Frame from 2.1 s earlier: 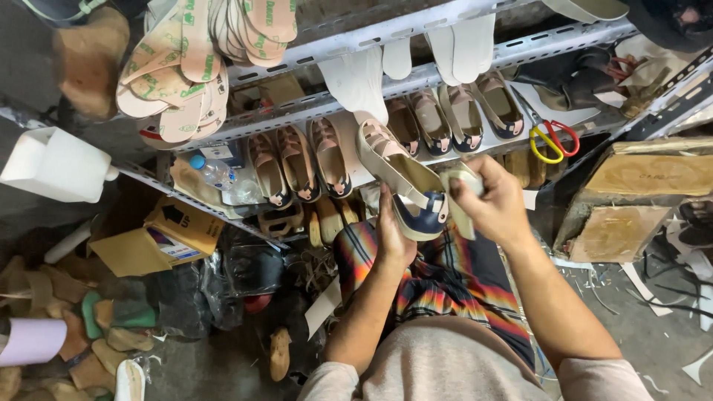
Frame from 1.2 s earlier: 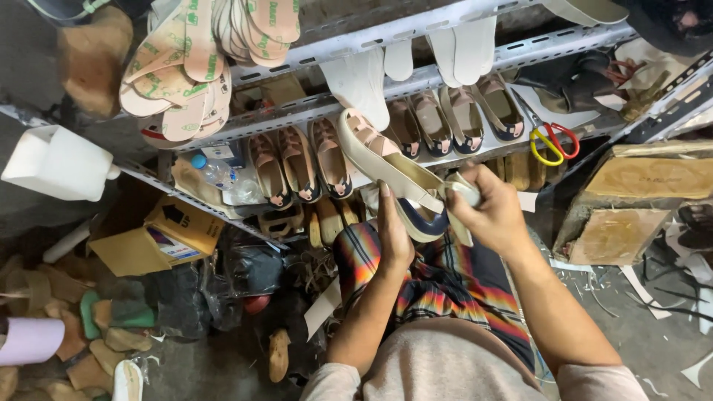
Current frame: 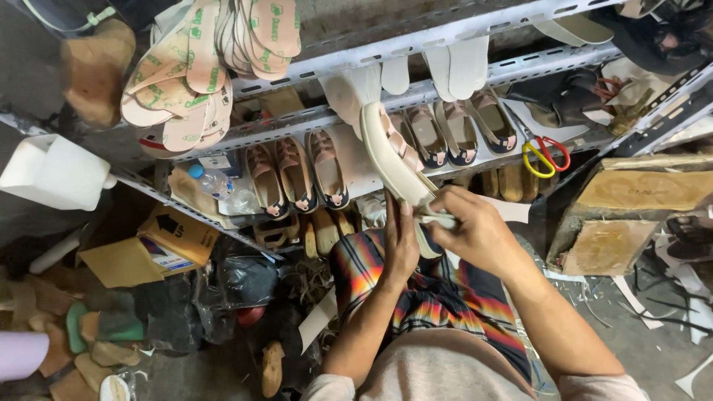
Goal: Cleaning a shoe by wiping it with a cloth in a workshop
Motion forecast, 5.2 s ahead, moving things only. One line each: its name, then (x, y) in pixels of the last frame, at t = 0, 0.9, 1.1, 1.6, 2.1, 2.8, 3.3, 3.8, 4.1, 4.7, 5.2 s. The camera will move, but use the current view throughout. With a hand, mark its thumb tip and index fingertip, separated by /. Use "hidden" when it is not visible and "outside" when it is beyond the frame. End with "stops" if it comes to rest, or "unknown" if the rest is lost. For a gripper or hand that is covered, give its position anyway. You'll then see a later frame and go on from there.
cream shoe with pink straps and navy heel: (399, 173) (434, 212) (443, 223) (433, 232) (412, 231) (398, 213) stops
small beige wiping cloth: (438, 219) (428, 197) (444, 155) (466, 167) (449, 154) (432, 206) (449, 199) (424, 183) (424, 215) (459, 196) (433, 175)
left hand: (412, 200)/(391, 174) (426, 225)/(417, 194) (429, 239)/(424, 208) (416, 250)/(426, 226) (401, 237)/(427, 240) (380, 249)/(423, 239) (356, 258)/(428, 242) (352, 261)/(408, 230) (353, 252)/(413, 239) (351, 254)/(412, 247) (347, 253)/(412, 243)
right hand: (429, 226)/(428, 215) (431, 202)/(435, 196) (445, 165)/(449, 153) (464, 159)/(462, 153) (450, 159)/(444, 147) (425, 225)/(420, 220) (452, 185)/(452, 169) (430, 201)/(425, 185) (415, 254)/(401, 248) (462, 188)/(454, 171) (438, 201)/(429, 176)

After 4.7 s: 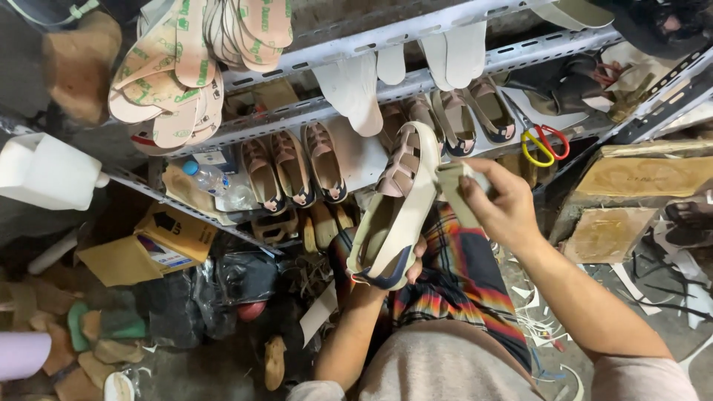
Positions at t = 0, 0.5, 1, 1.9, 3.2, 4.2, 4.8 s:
cream shoe with pink straps and navy heel: (396, 206) (393, 205) (396, 215) (395, 202) (397, 202) (418, 209) (427, 219)
small beige wiping cloth: (459, 189) (432, 168) (436, 193) (431, 203) (419, 219) (448, 199) (454, 161)
left hand: (350, 249)/(412, 242) (347, 248)/(412, 238) (350, 279)/(406, 224) (372, 232)/(410, 214) (368, 236)/(393, 227) (396, 216)/(424, 215) (413, 232)/(417, 203)
right hand: (462, 181)/(453, 164) (437, 194)/(429, 169) (432, 192)/(449, 222) (426, 208)/(450, 237) (418, 235)/(409, 229) (454, 187)/(446, 176) (470, 172)/(459, 157)

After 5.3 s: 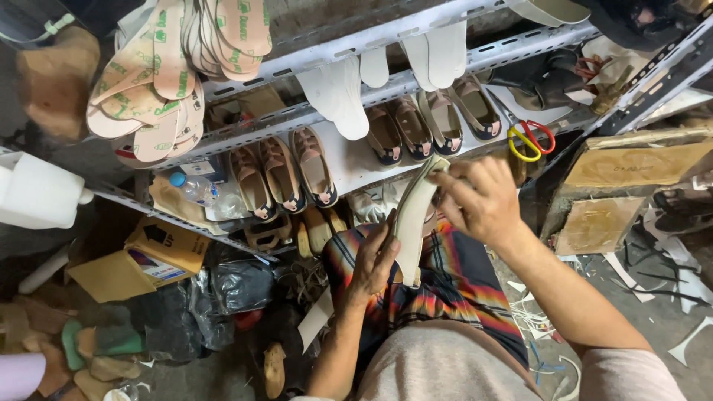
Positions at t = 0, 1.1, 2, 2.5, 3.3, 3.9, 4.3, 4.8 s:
small beige wiping cloth: (438, 166) (421, 191) (440, 164) (443, 174) (432, 194) (429, 187) (448, 157) (452, 157)
right hand: (448, 188)/(437, 180) (424, 207)/(429, 207) (442, 176)/(445, 170) (442, 187)/(443, 183) (428, 207)/(437, 210) (431, 198)/(445, 198) (449, 174)/(458, 172) (454, 169)/(455, 160)

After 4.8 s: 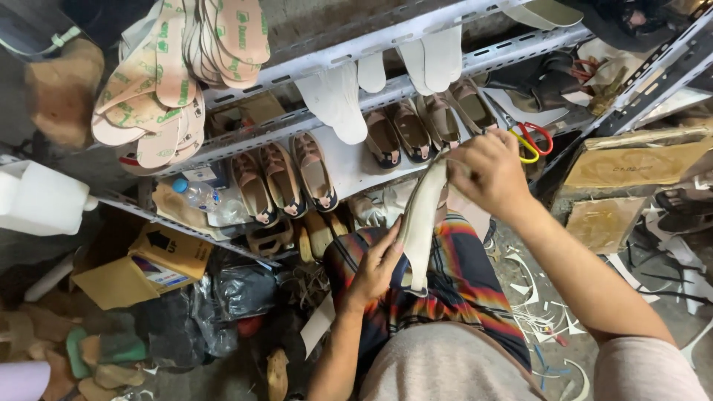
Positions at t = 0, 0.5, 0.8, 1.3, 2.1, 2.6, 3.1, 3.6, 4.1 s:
cream shoe with pink straps and navy heel: (422, 221) (405, 225) (392, 216) (381, 204) (385, 189) (390, 187) stops
small beige wiping cloth: (448, 158) (454, 188) (445, 157) (420, 169) (417, 167) (410, 186) (406, 196) (421, 163) (412, 187)
left hand: (399, 243)/(402, 218) (369, 239)/(387, 241) (362, 246)/(388, 241) (343, 242)/(389, 225) (357, 214)/(401, 205) (368, 208)/(408, 215) (365, 203)/(401, 218) (370, 207)/(406, 213) (349, 205)/(397, 198)
right hand: (451, 170)/(451, 161) (446, 174)/(438, 165) (436, 144)/(432, 134) (423, 177)/(417, 175) (420, 175)/(420, 166) (411, 193)/(411, 187) (408, 201)/(411, 201) (425, 169)/(435, 166) (415, 201)/(409, 189)

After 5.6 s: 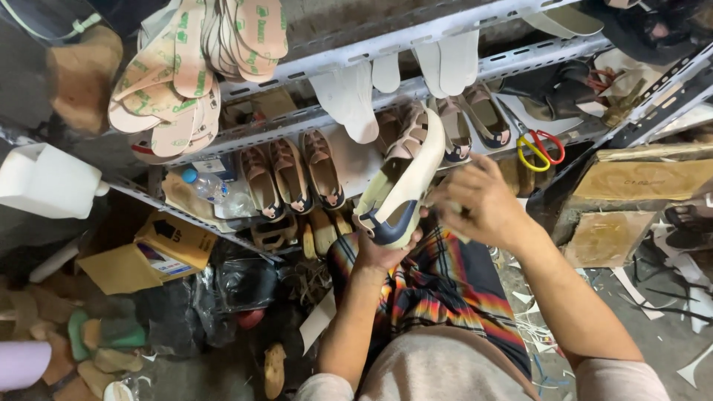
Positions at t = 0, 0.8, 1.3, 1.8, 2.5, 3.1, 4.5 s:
cream shoe with pink straps and navy heel: (402, 178) (407, 171) (409, 171) (409, 169) (405, 172) (392, 170) (357, 194)
small beige wiping cloth: (448, 212) (426, 225) (422, 202) (427, 204) (426, 195) (438, 199) (424, 197)
left hand: (369, 185)/(408, 189) (378, 179)/(412, 184) (382, 180)/(412, 186) (390, 179)/(419, 185) (386, 177)/(414, 178) (382, 183)/(391, 173) (397, 196)/(379, 185)
right hand: (437, 209)/(434, 203) (413, 227)/(409, 220) (419, 218)/(412, 210) (426, 210)/(423, 200) (429, 211)/(427, 200) (433, 215)/(431, 207) (426, 212)/(425, 203)

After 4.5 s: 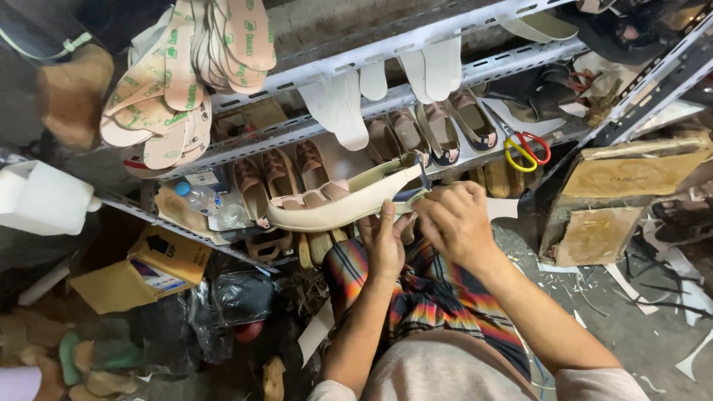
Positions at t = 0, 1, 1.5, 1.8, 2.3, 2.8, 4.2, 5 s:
cream shoe with pink straps and navy heel: (351, 200) (348, 208) (344, 208) (350, 201) (367, 197) (359, 195) (356, 193) (364, 185)
small beige wiping cloth: (417, 200) (408, 195) (427, 204) (426, 189) (438, 197) (422, 176) (429, 181) (408, 206)
left hand: (391, 201)/(373, 190) (388, 205)/(368, 193) (376, 205)/(358, 191) (370, 199)/(369, 186) (367, 206)/(385, 191) (372, 210)/(383, 192) (364, 204)/(371, 189) (347, 195)/(380, 183)
right hand: (419, 215)/(417, 206) (409, 209)/(411, 201) (429, 187)/(427, 182) (430, 204)/(429, 197) (441, 186)/(435, 177) (425, 190)/(420, 176) (436, 196)/(432, 189) (409, 226)/(404, 217)

